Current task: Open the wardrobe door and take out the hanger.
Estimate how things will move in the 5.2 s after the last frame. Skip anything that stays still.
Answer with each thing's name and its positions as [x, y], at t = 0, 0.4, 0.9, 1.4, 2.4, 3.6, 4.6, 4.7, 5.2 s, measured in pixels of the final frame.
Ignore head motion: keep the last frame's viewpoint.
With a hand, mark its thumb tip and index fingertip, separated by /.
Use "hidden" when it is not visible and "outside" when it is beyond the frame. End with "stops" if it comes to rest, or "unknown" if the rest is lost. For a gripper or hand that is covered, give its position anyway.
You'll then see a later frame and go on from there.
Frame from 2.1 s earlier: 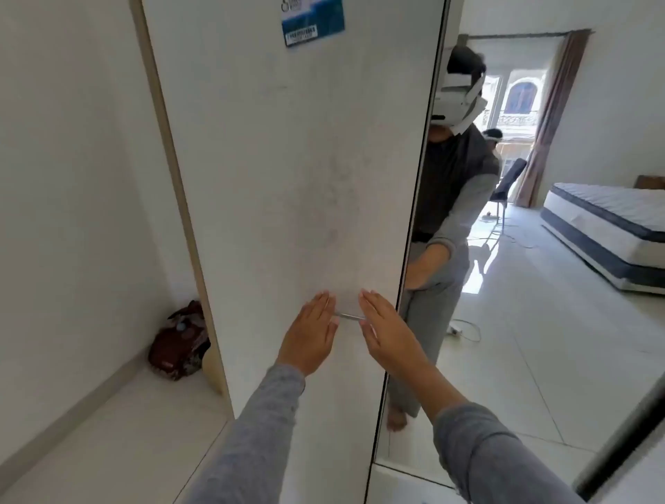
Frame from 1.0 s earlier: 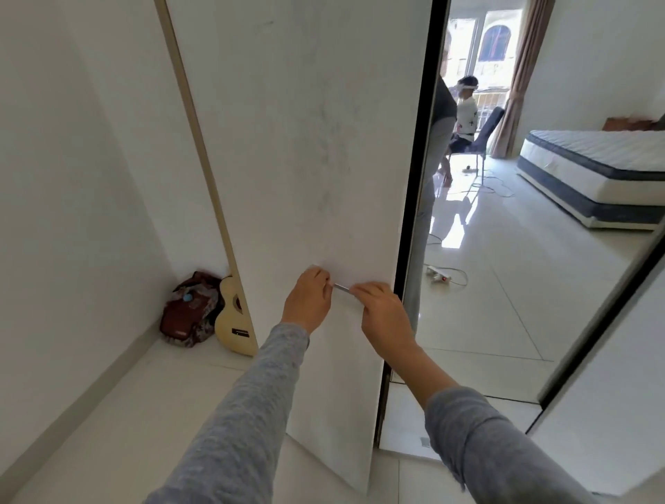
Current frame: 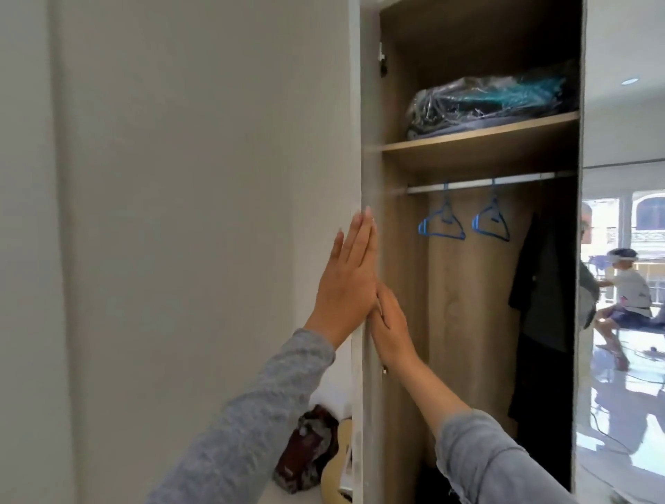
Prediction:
white wardrobe door: [367, 270] [345, 253] [332, 253] [322, 257] [351, 269] stops
mirrored wardrobe door: [623, 270] [623, 270] [623, 270] [623, 270] [623, 270] outside outside outside outside
left hand: [362, 266]/[365, 220] [315, 258]/[315, 219] [285, 286]/[275, 256] [274, 296]/[265, 265] [518, 315]/[501, 291] outside outside outside outside
right hand: [368, 296]/[365, 276] [338, 277]/[345, 253] [309, 298]/[310, 264] [310, 310]/[301, 280] [518, 292]/[505, 266] outside unknown

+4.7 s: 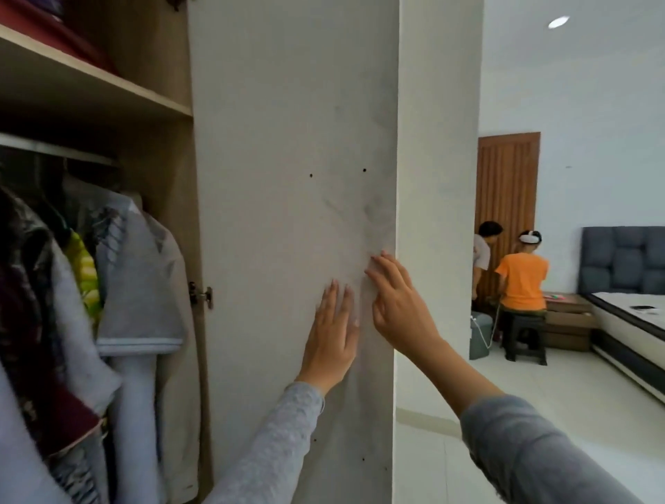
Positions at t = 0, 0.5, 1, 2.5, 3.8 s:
left hand: [356, 318]/[346, 285] [331, 278]/[322, 251] [328, 281]/[321, 255] outside outside
right hand: [382, 297]/[373, 270] [381, 285]/[374, 256] [368, 283]/[370, 252] outside outside

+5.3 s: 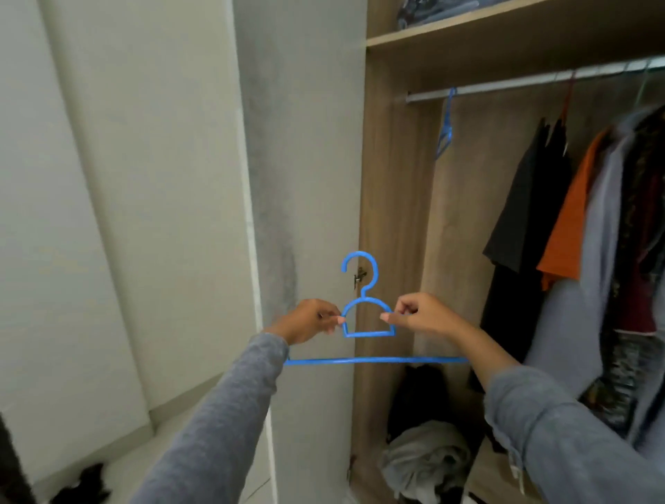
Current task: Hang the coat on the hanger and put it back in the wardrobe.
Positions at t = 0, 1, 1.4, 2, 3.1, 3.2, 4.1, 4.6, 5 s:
blue plastic hanger: [368, 327] outside outside outside outside outside outside outside outside
left hand: [342, 319]/[336, 327] outside outside outside outside outside outside outside outside
right hand: [381, 317]/[402, 323] outside outside outside outside outside outside outside outside

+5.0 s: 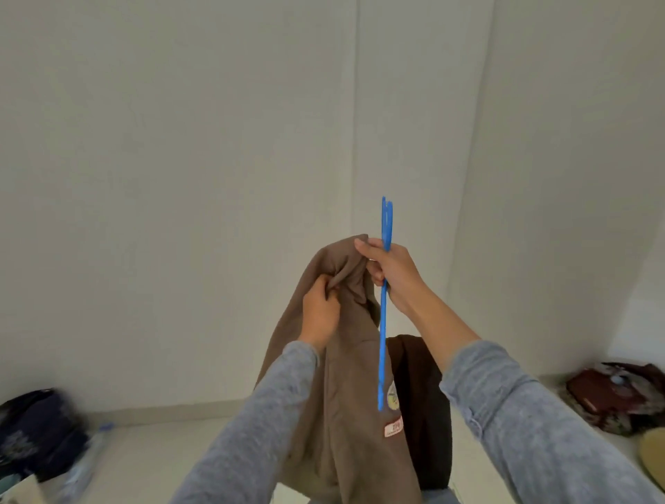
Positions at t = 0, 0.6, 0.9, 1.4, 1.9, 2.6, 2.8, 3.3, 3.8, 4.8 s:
blue plastic hanger: [384, 291] [388, 321] [407, 309] [426, 322] [459, 321] [451, 338] [432, 333] [431, 371] [401, 383] [387, 391]
brown jacket with patches: [338, 379] [308, 365] [319, 394] [375, 420] [384, 412] [373, 416] [343, 433] [351, 437] [348, 429] [354, 458]
left hand: [333, 288]/[339, 286] [318, 239]/[337, 239] [309, 293]/[314, 287] [375, 378]/[366, 347] [392, 354]/[383, 341] [326, 266]/[332, 283] [324, 259]/[330, 276] [316, 261]/[322, 277] [392, 268]/[379, 284] [322, 347]/[336, 343]
right hand: [356, 243]/[356, 243] [339, 284]/[349, 286] [365, 263]/[369, 275] [382, 266]/[392, 276] [418, 261]/[418, 269] [431, 296]/[431, 326] [429, 293]/[424, 312] [445, 331]/[444, 349] [396, 341]/[397, 362] [399, 371]/[382, 366]

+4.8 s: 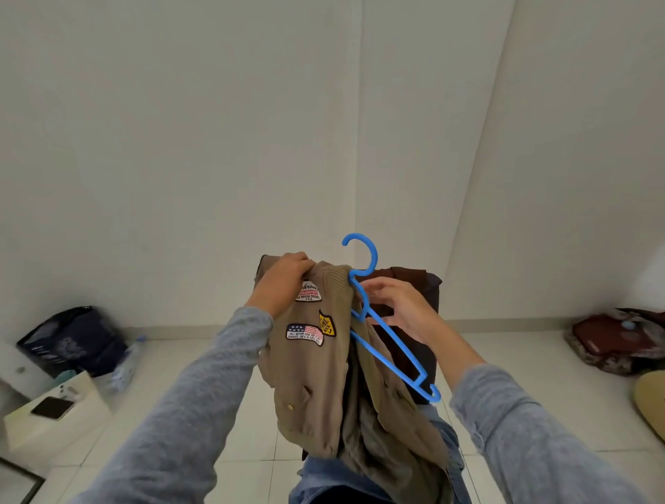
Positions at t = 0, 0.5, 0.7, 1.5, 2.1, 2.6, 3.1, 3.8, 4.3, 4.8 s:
blue plastic hanger: [359, 314] [335, 311] [328, 303] [347, 268] [321, 240] [327, 226] [335, 218] [336, 248] [343, 261] [352, 269]
brown jacket with patches: [341, 374] [329, 373] [332, 368] [329, 353] [322, 325] [321, 327] [327, 331] [330, 358] [337, 349] [330, 360]
left hand: [297, 271]/[313, 268] [272, 276]/[287, 269] [266, 279]/[274, 276] [282, 250]/[290, 238] [246, 237]/[253, 229] [254, 230]/[258, 226] [268, 226]/[270, 221] [303, 259]/[314, 253] [206, 206]/[215, 193] [337, 260]/[341, 259]
right hand: [370, 295]/[354, 290] [360, 287]/[357, 297] [337, 278]/[358, 281] [407, 261]/[399, 265] [416, 224]/[409, 236] [347, 234]/[351, 246] [335, 158]/[331, 179] [345, 161]/[337, 184] [368, 181]/[371, 209] [371, 184]/[371, 211]

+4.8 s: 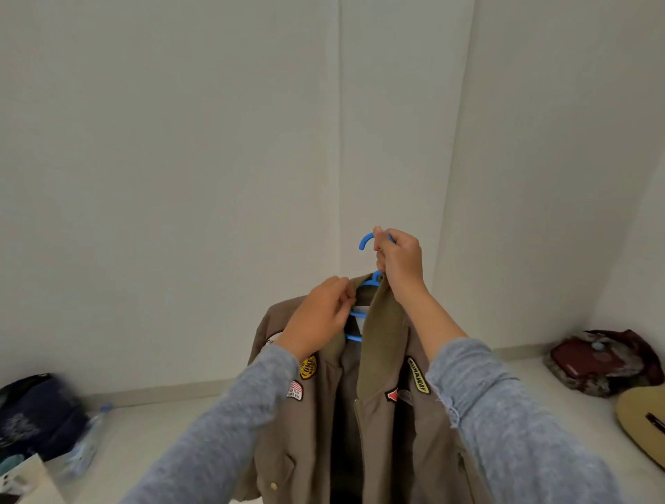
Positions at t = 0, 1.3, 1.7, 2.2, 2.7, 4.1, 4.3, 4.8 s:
blue plastic hanger: [366, 307] [543, 290] outside outside outside hidden hidden hidden
brown jacket with patches: [353, 400] [493, 419] outside outside hidden hidden outside outside
left hand: [350, 299]/[354, 298] [481, 258]/[476, 261] outside outside outside unknown
right hand: [377, 228]/[380, 252] [601, 269]/[592, 259] outside unknown

